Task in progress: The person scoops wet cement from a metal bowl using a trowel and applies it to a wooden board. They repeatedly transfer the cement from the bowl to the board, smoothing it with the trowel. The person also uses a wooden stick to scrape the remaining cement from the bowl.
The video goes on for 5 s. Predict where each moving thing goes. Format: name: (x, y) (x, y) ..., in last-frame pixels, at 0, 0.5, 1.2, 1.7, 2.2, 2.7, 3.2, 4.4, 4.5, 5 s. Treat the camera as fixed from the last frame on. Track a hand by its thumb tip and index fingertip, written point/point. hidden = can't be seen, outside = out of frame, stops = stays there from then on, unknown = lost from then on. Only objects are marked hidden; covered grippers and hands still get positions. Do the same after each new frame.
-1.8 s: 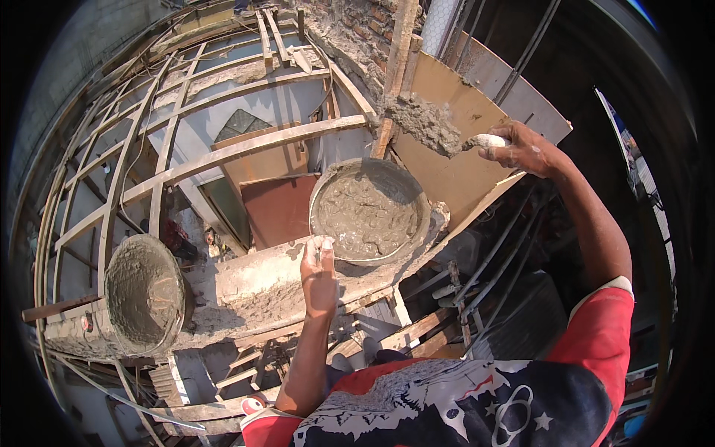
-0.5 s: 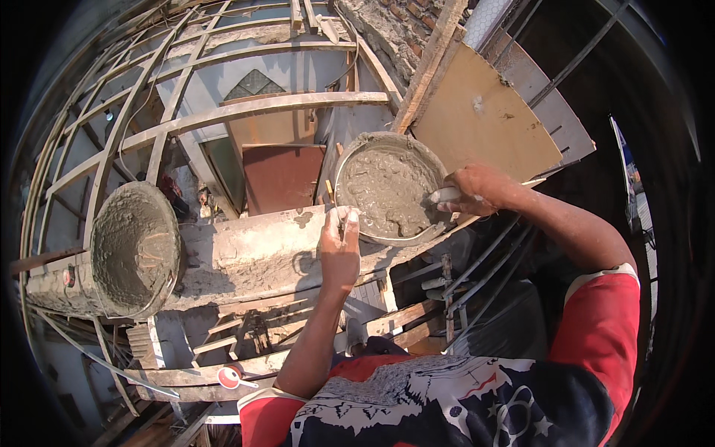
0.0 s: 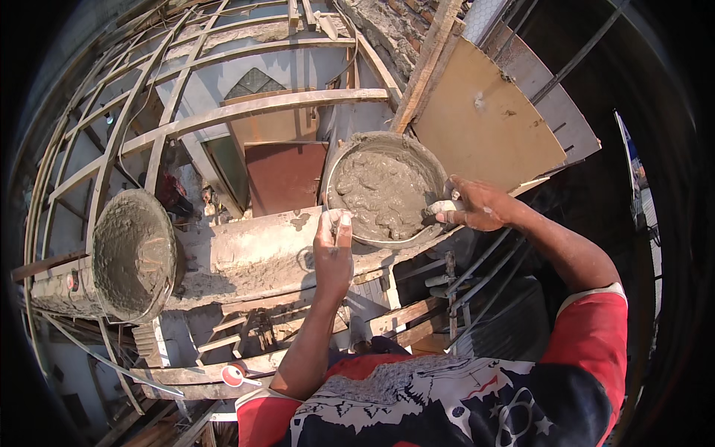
steel trowel with wooden handle: (429, 209) (434, 194) (534, 66) (473, 143) (447, 218) (455, 199) (560, 77) (448, 242) (446, 242) (493, 147)
cement-coated bucket with pale sides: (385, 190) (386, 192) (386, 189) (386, 190) (420, 197) (400, 193) (387, 190) (422, 206) (424, 206) (387, 194)
left hand: (344, 222)/(335, 210) (341, 221)/(335, 211) (341, 218)/(342, 212) (329, 201)/(327, 187) (415, 217)/(391, 192) (353, 209)/(340, 191) (334, 205)/(327, 194) (421, 236)/(403, 191) (413, 232)/(395, 189) (335, 213)/(330, 196)
right hand: (441, 219)/(451, 190) (465, 207)/(476, 189) (557, 83)/(564, 70) (504, 168)/(521, 157) (451, 223)/(466, 217) (480, 207)/(492, 237) (578, 98)/(582, 113) (457, 244)/(463, 251) (457, 244)/(461, 260) (529, 151)/(523, 181)

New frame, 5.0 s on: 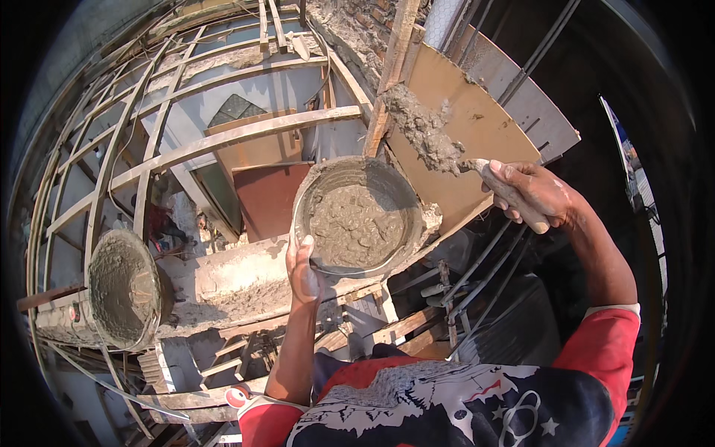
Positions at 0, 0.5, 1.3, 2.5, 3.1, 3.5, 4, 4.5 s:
steel trowel with wooden handle: (456, 160) (500, 47) (422, 253) (494, 44) (430, 232) (413, 269) (449, 173) (503, 66)
cement-coated bucket with pale sides: (357, 217) (362, 216) (387, 230) (360, 219) (389, 236) (383, 229) (360, 219) (364, 215)
left hand: (306, 240)/(303, 223) (307, 239)/(302, 224) (379, 255)/(362, 213) (308, 249)/(310, 238) (389, 268)/(375, 225) (354, 253)/(337, 222) (305, 241)/(305, 222) (311, 237)/(310, 217)
right hand: (493, 160)/(492, 192) (513, 85)/(520, 76) (432, 254)/(448, 266) (505, 88)/(514, 74) (445, 247)/(449, 234) (425, 276)/(430, 285) (487, 172)/(476, 204) (509, 93)/(516, 87)

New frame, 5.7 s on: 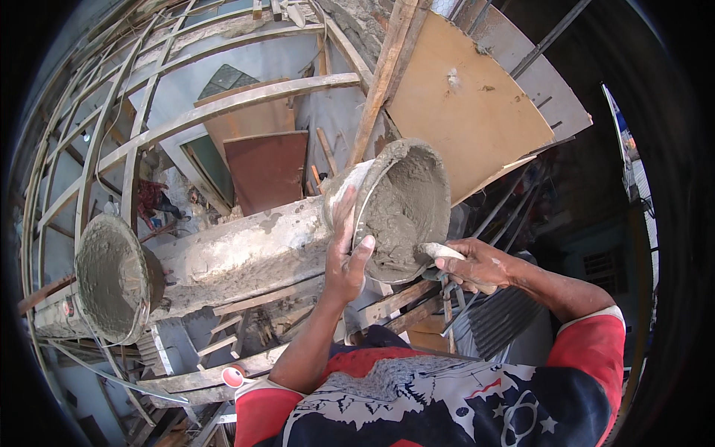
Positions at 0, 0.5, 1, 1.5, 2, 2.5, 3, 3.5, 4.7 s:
steel trowel with wooden handle: (422, 250) (493, 82) (550, 48) (559, 218) (489, 174) (434, 134) (495, 154) (431, 107) (403, 123)
cement-coated bucket with pale sides: (391, 210) (359, 192) (357, 189) (313, 194) (282, 208) (255, 242) (289, 208) (339, 197) (363, 200)
left hand: (368, 237)/(353, 191) (302, 218)/(299, 195) (297, 217)/(290, 194) (265, 219)/(255, 208) (241, 225)/(236, 217) (231, 234)/(225, 226) (251, 230)/(245, 222) (282, 233)/(273, 224) (313, 226)/(302, 213)
right hand: (437, 256)/(440, 269) (531, 110)/(511, 127) (537, 94)/(553, 78) (529, 217)/(530, 218) (484, 193)/(480, 193) (436, 157)/(435, 156) (485, 176)/(484, 175) (464, 159)/(462, 139) (421, 128)/(427, 117)

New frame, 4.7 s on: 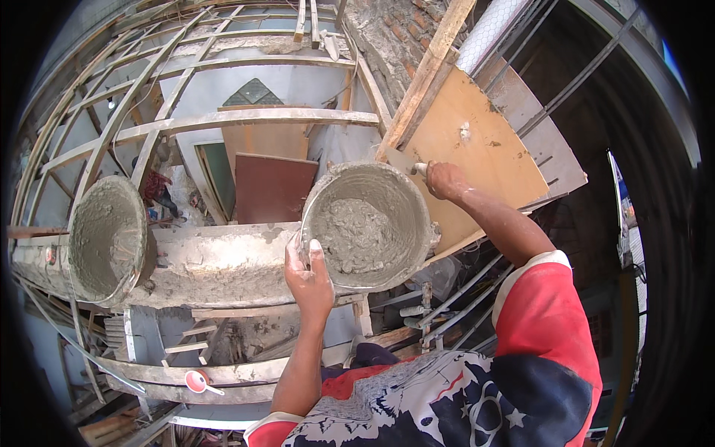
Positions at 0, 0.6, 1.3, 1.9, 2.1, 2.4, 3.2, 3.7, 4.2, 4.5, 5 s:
steel trowel with wooden handle: (411, 167) (410, 160) (417, 154) (424, 156) (405, 135) (432, 143) (428, 280) (435, 270) (456, 211) (449, 228) (428, 256)
cement-coated bucket with pale sides: (365, 227) (362, 225) (361, 231) (361, 232) (359, 229) (360, 225) (399, 212) (377, 210) (398, 228) (395, 226) (406, 248)
left hand: (315, 241)/(306, 228) (311, 242)/(302, 229) (308, 254)/(294, 243) (305, 251)/(292, 240) (300, 249)/(288, 239) (285, 247)/(273, 236) (262, 232)/(259, 224) (284, 229)/(282, 219) (385, 236)/(370, 205) (382, 235)/(368, 206) (427, 266)/(421, 231)
right hand: (428, 174)/(434, 165) (425, 163)/(432, 160) (425, 151)/(431, 149) (435, 149)/(438, 146) (436, 144)/(439, 142) (461, 198)/(471, 182) (456, 299)/(446, 284) (461, 292)/(461, 277) (479, 237)/(487, 219) (481, 261)/(490, 241) (458, 266)/(460, 253)

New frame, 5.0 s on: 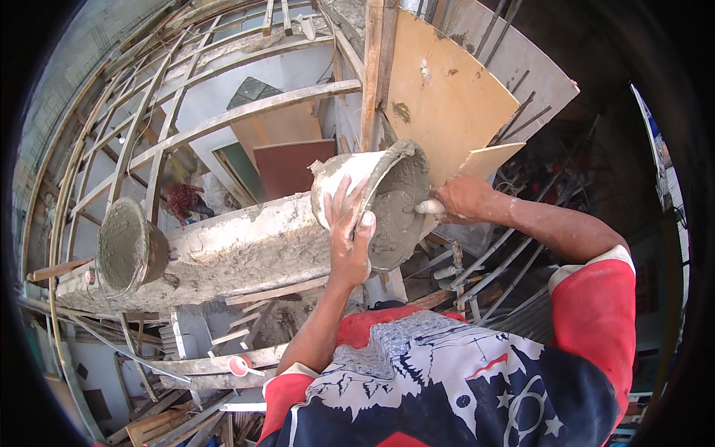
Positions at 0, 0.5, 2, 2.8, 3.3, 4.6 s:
steel trowel with wooden handle: (410, 209) (401, 238) (596, 119) (540, 176) (523, 191) (545, 63)
cement-coated bucket with pale sides: (377, 203) (372, 197) (293, 189) (316, 166) stops
left hand: (371, 217)/(366, 181) (352, 207)/(348, 176) (229, 210)/(218, 203) (237, 169)/(194, 161) outside outside
right hand: (445, 216)/(446, 201) (427, 250)/(425, 236) (584, 157)/(597, 149) (521, 196)/(522, 192) (505, 211)/(507, 206) (516, 90)/(521, 87)

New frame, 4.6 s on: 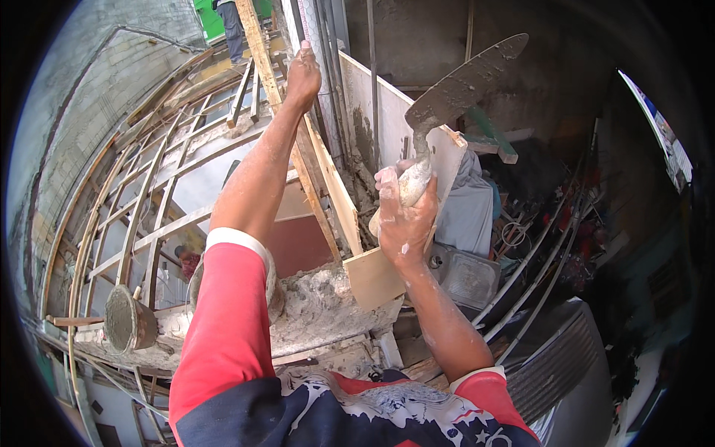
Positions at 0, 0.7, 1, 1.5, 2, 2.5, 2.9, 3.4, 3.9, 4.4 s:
steel trowel with wooden handle: (427, 117) (403, 102) (410, 111) (412, 105) (403, 103) (413, 108) (429, 114) (424, 105) (430, 109) (440, 121)
long steel rod: (306, 63) (301, 73) (303, 62) (301, 59) (305, 52) (296, 28) (302, 11) (329, 59) (303, 2) (298, 7)
left hand: (306, 45)/(315, 61) (297, 48)/(300, 64) (295, 37)/(311, 61) outside/(297, 20) (275, 16)/(303, 49) (287, 2)/(307, 27) outside/(317, 21) (309, 71)/(331, 107) (299, 7)/(323, 23) (308, 5)/(326, 18)
right hand: (383, 177)/(397, 167) (369, 165)/(384, 157) (376, 169)/(390, 162) (381, 166)/(395, 155) (374, 163)/(392, 156) (381, 169)/(398, 158) (396, 165)/(406, 163) (391, 162)/(403, 156) (396, 162)/(406, 156) (413, 164)/(417, 165)

